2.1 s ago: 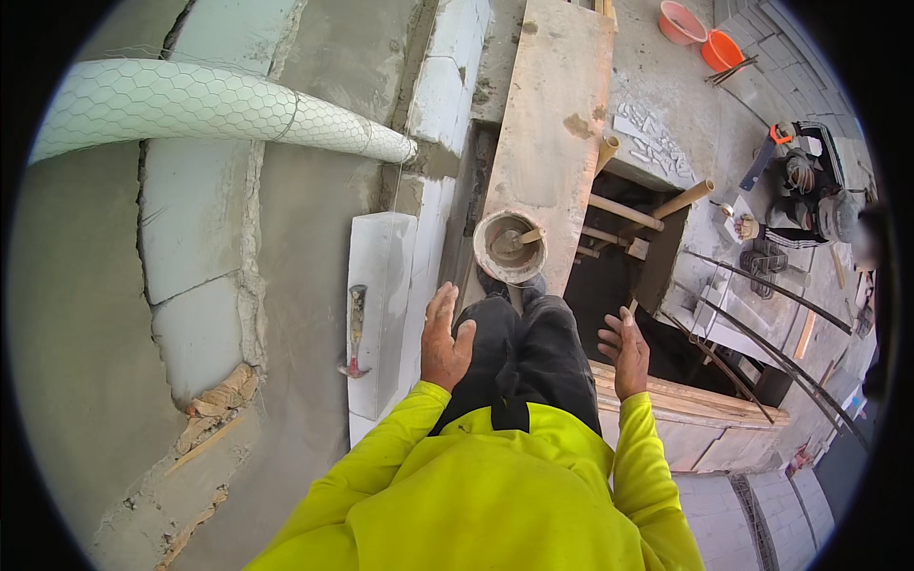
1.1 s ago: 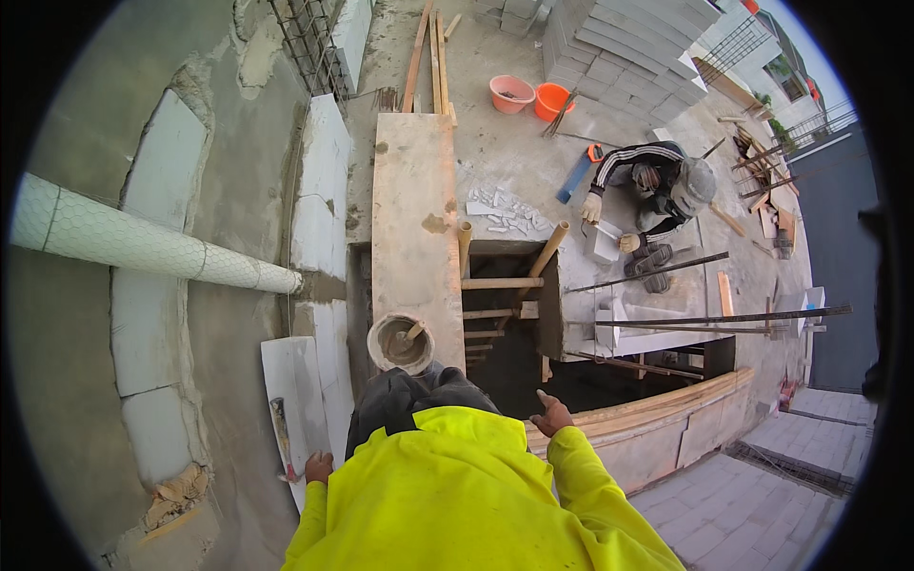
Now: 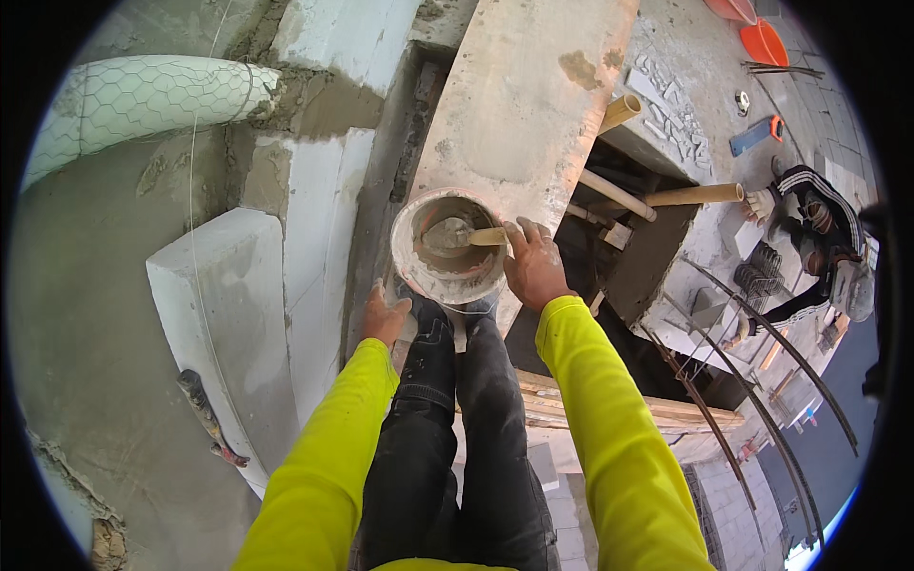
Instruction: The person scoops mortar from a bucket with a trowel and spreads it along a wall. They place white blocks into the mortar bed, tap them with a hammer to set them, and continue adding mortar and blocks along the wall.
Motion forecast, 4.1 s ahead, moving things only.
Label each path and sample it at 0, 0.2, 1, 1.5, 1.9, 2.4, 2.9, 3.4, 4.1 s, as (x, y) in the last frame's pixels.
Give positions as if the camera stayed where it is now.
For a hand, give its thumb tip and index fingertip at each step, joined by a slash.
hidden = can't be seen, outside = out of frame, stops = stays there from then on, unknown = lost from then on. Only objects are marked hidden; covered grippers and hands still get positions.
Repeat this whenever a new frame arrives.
orange mortar bucket: (450, 247) (449, 245) (444, 455) outside hidden hidden hidden hidden hidden
wooden-handled trowel: (468, 237) (465, 236) (516, 433) outside hidden hidden hidden hidden hidden
left hand: (402, 301)/(377, 278) (418, 269)/(399, 255) (352, 419)/(337, 355) outside unknown
right hand: (509, 257)/(511, 221) (499, 248)/(499, 231) (575, 444)/(544, 400) outside unknown

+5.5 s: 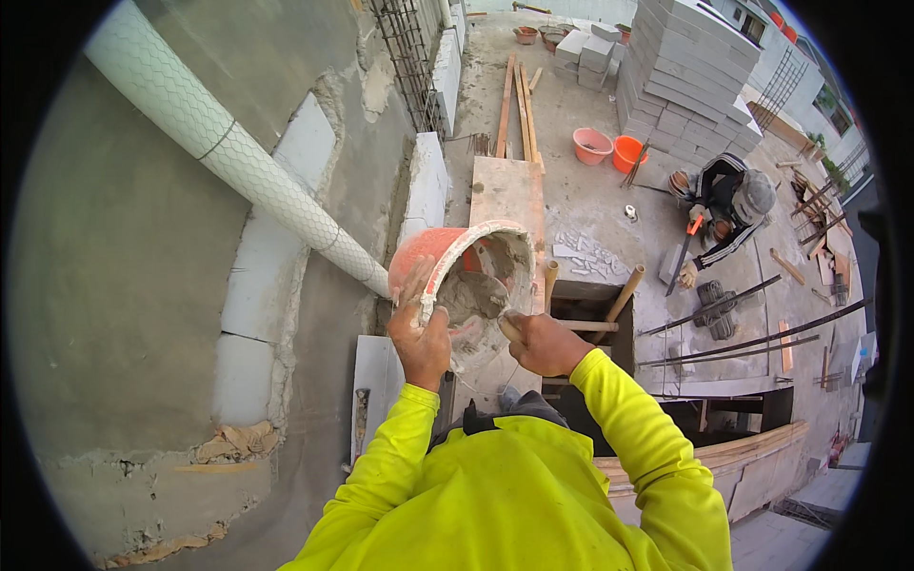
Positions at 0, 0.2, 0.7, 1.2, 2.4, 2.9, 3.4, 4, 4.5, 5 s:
orange mortar bucket: (463, 290) (466, 293) (467, 289) (466, 290) (448, 353) (461, 413) (464, 415) (464, 418) (466, 418) (468, 433)
wooden-handled trowel: (493, 307) (478, 329) (509, 324) (507, 318) (491, 370) (424, 320) (425, 317) (430, 325) (437, 336) (428, 353)
left hand: (438, 312)/(429, 269) (426, 308)/(418, 266) (433, 308)/(419, 270) (413, 317)/(403, 282) (416, 376)/(403, 361) (449, 439)/(434, 438) (455, 443)/(443, 443) (451, 447)/(440, 446) (454, 447)/(442, 446) (457, 459)/(443, 459)
right hand: (512, 349)/(505, 318) (510, 373)/(496, 340) (542, 363)/(531, 331) (537, 372)/(531, 333) (544, 395)/(524, 382) (442, 340)/(435, 323) (437, 329)/(435, 318) (442, 329)/(444, 329) (456, 344)/(457, 342) (452, 374)/(440, 356)

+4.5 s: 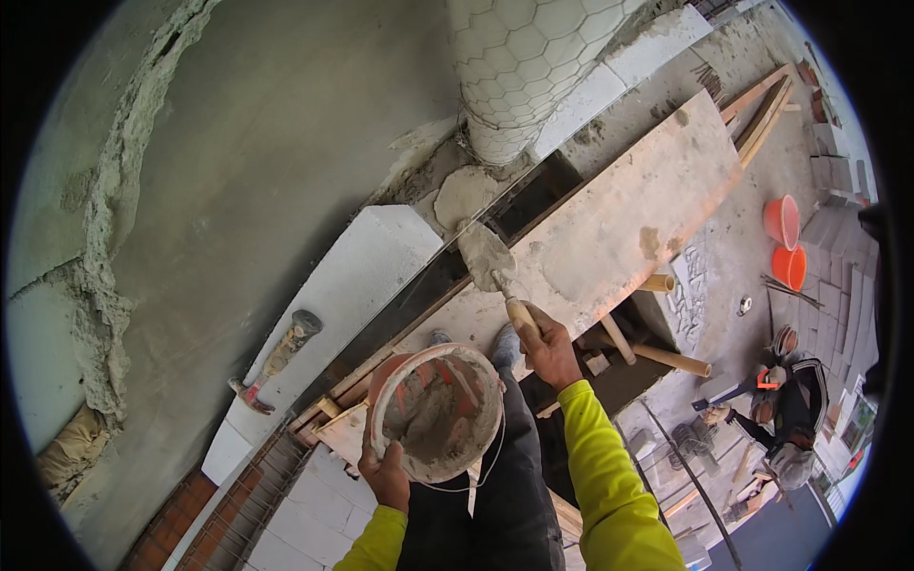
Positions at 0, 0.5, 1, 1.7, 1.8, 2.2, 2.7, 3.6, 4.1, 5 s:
orange mortar bucket: (436, 413) (426, 418) (432, 399) (517, 384) (509, 381) (444, 397) (444, 397) (438, 398) (443, 394) (507, 376)
wooden-handled trowel: (497, 276) (454, 278) (515, 329) (458, 429) (464, 427) (462, 271) (443, 251) (431, 316) (451, 304) (494, 378)
left hand: (395, 446)/(379, 423) (387, 453)/(370, 430) (389, 433)/(372, 410) (441, 410)/(430, 362) (427, 405)/(414, 365) (381, 424)/(368, 402) (389, 432)/(375, 406) (387, 433)/(371, 407) (391, 430)/(376, 403) (421, 386)/(416, 359)
right hand: (515, 325)/(514, 308) (467, 339)/(473, 301) (516, 405)/(527, 366) (498, 481)/(491, 446) (513, 486)/(501, 456) (479, 344)/(489, 303) (481, 321)/(482, 271) (465, 370)/(461, 332) (477, 371)/(477, 329) (516, 456)/(534, 423)

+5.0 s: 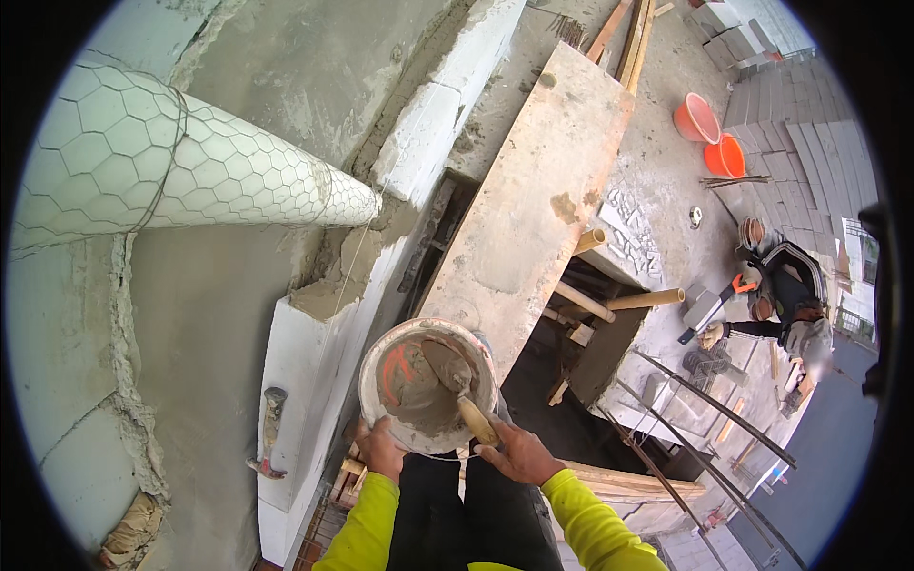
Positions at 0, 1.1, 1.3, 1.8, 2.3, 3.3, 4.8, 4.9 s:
orange mortar bucket: (427, 385) (547, 173) stops
wooden-handled trowel: (461, 390) (558, 184) stops
left hand: (387, 417)/(378, 398) (488, 198)/(470, 200) (466, 251)/(442, 248) (408, 345)/(389, 328) (357, 395)/(342, 360) (330, 387)/(323, 357) (320, 381)/(313, 374) (322, 381)/(315, 375)
right hand: (484, 449)/(491, 415) (522, 385)/(512, 377) (513, 375)/(504, 367) (606, 401)/(584, 387) (610, 467)/(604, 455) (595, 480)/(600, 471) stops

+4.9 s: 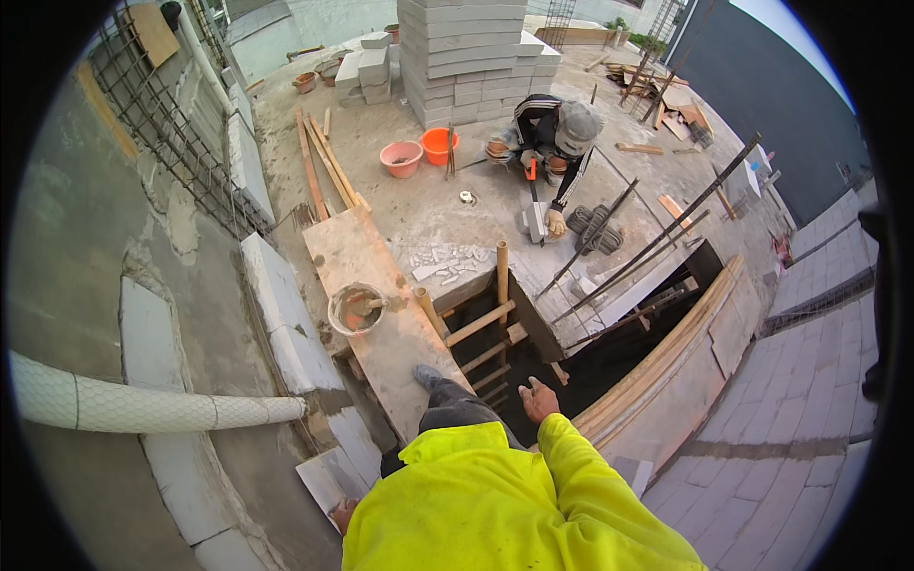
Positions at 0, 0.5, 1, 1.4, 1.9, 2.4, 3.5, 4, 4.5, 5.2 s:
small cut white block: (537, 221) (537, 221) (537, 221) (537, 221) (537, 221) (537, 221) (416, 274) (376, 336) (337, 411) (273, 458)
left hand: (356, 497)/(354, 500) (353, 499)/(351, 503) (356, 500)/(348, 497) (361, 502)/(353, 495) (368, 509)/(358, 503) (363, 504)/(355, 500) (390, 288)/(376, 287) (381, 378)/(357, 361) (369, 447)/(311, 436) (287, 478)/(238, 481)
right hand: (521, 387)/(531, 379) (521, 383)/(533, 373) (522, 377)/(534, 366) (528, 365)/(541, 351) (537, 339)/(556, 319) (525, 271)/(568, 238) (424, 245)/(414, 253) (396, 266)/(371, 291) (372, 408)/(319, 381) (316, 382)/(298, 344)

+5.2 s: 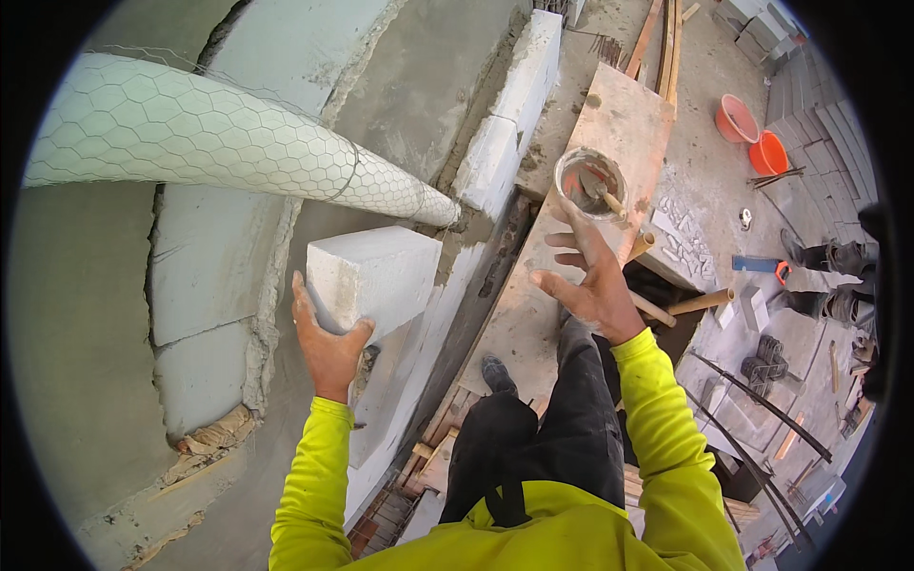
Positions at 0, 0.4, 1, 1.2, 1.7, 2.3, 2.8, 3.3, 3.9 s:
red claw hammer: (364, 371) (364, 371) (364, 371) (364, 371) (364, 371) (364, 371) (364, 371) (375, 382) (465, 332)
small cut white block: (371, 281) (427, 241) (431, 237) (439, 232) (464, 231) (462, 232) (428, 265) (414, 266) (443, 259)
left hand: (365, 322)/(297, 272) (365, 295)/(311, 258) (369, 293)/(320, 255) (378, 287)/(330, 251) (413, 277)/(369, 237) (428, 282)/(384, 243) (412, 275)/(386, 236) (406, 271)/(390, 236) (397, 273)/(385, 236)
right hand: (537, 281)/(560, 204) (609, 362)/(626, 331) (589, 373)/(603, 344) (592, 373)/(606, 346) (591, 372)/(606, 345) (568, 367)/(584, 342) (385, 423)/(374, 404) (335, 411)/(332, 403) (470, 317)/(473, 307)

